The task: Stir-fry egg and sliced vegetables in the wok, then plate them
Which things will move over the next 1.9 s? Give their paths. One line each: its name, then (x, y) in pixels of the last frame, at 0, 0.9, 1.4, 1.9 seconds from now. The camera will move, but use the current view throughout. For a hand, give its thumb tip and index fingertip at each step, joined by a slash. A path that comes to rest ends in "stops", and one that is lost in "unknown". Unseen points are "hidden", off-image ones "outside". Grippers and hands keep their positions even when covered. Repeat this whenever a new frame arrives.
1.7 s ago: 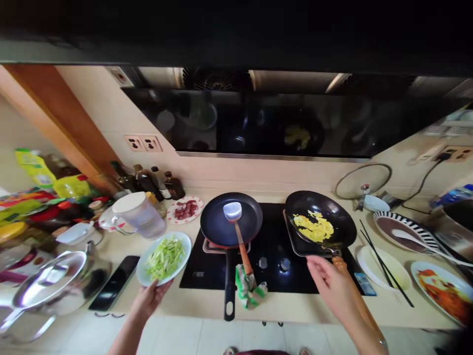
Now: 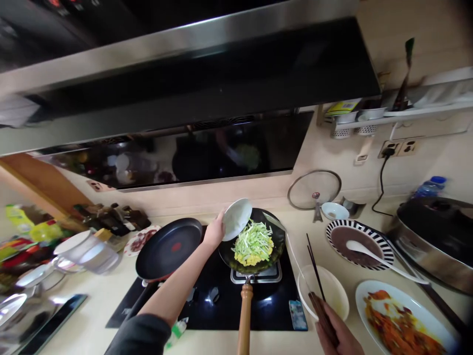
pale blue oval plate: (236, 219) (234, 224) (227, 219) (227, 224)
left hand: (222, 225)/(225, 208) (220, 237)/(212, 222) (212, 231)/(210, 215) (212, 236)/(210, 219)
right hand: (315, 318)/(312, 294) (231, 223)/(231, 210) (243, 231)/(238, 225) (249, 237)/(246, 233)

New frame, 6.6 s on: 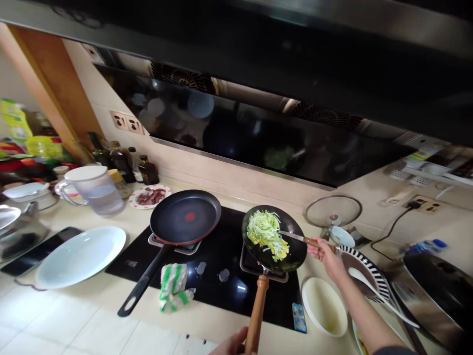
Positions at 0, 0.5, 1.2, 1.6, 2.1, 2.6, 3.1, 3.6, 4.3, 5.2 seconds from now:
sliced green vegetables: (265, 228) (264, 239) (262, 237) (267, 247) (270, 230) (264, 240) stops
metal spatula with wooden handle: (303, 239) (304, 291) (303, 237) (307, 287) (326, 237) (304, 265) (313, 261) (312, 265) (294, 241) (304, 238)
scrambled egg: (272, 247) (283, 250) (281, 253) (282, 250) (282, 239) (272, 255) (278, 256) (286, 246) (274, 236) (273, 230)
right hand: (320, 237)/(315, 238) (317, 308)/(300, 298) (307, 243)/(301, 238) (325, 325)/(301, 308) (328, 237)/(325, 237) (320, 278)/(310, 268) (321, 267)/(316, 262) (335, 283)/(327, 275) (303, 259)/(294, 254) (321, 237)/(314, 236)

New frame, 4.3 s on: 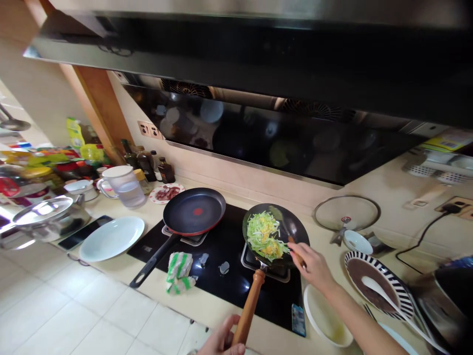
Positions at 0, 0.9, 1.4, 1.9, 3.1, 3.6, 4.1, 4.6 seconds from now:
metal spatula with wooden handle: (289, 237) (299, 235) (283, 261) (293, 243) (296, 234) (299, 289) (312, 233) (295, 229)
scrambled egg: (271, 232) (271, 226) (259, 235) (265, 223) (265, 226) (268, 234) (270, 224) (266, 232)
right hand: (297, 255)/(288, 249) (316, 233)/(311, 234) (300, 288)/(282, 280) (300, 266)/(289, 261) (300, 246)/(294, 241) (319, 321)/(298, 315) (318, 223)/(315, 227) (304, 235)/(297, 233)

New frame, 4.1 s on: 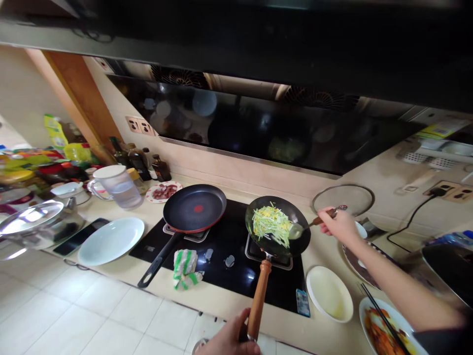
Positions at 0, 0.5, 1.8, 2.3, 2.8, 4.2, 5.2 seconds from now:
sliced green vegetables: (271, 225) (268, 224) (269, 226) (267, 226) (272, 235) (269, 230) (272, 227)
metal spatula with wooden handle: (315, 222) (298, 219) (295, 247) (304, 228) (307, 256) (308, 230) (301, 245)
scrambled egg: (273, 216) (270, 224) (268, 220) (269, 219) (273, 228) (266, 224) (273, 222)
left hand: (254, 353)/(254, 312) (255, 343)/(255, 313) (254, 345)/(253, 312) (255, 342)/(254, 314) (254, 345)/(253, 311) unknown
right hand: (320, 213)/(317, 216) (307, 224)/(300, 223) (320, 271)/(305, 271) (312, 227)/(308, 225) (332, 285)/(311, 280) (326, 241)/(318, 239) (328, 268)/(309, 267)

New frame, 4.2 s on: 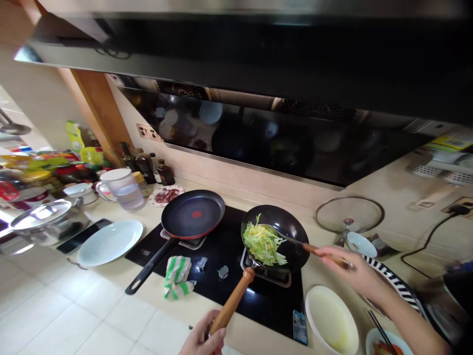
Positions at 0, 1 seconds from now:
metal spatula with wooden handle: (305, 247) (297, 262)
right hand: (324, 260)/(316, 256) (325, 291)/(304, 288)

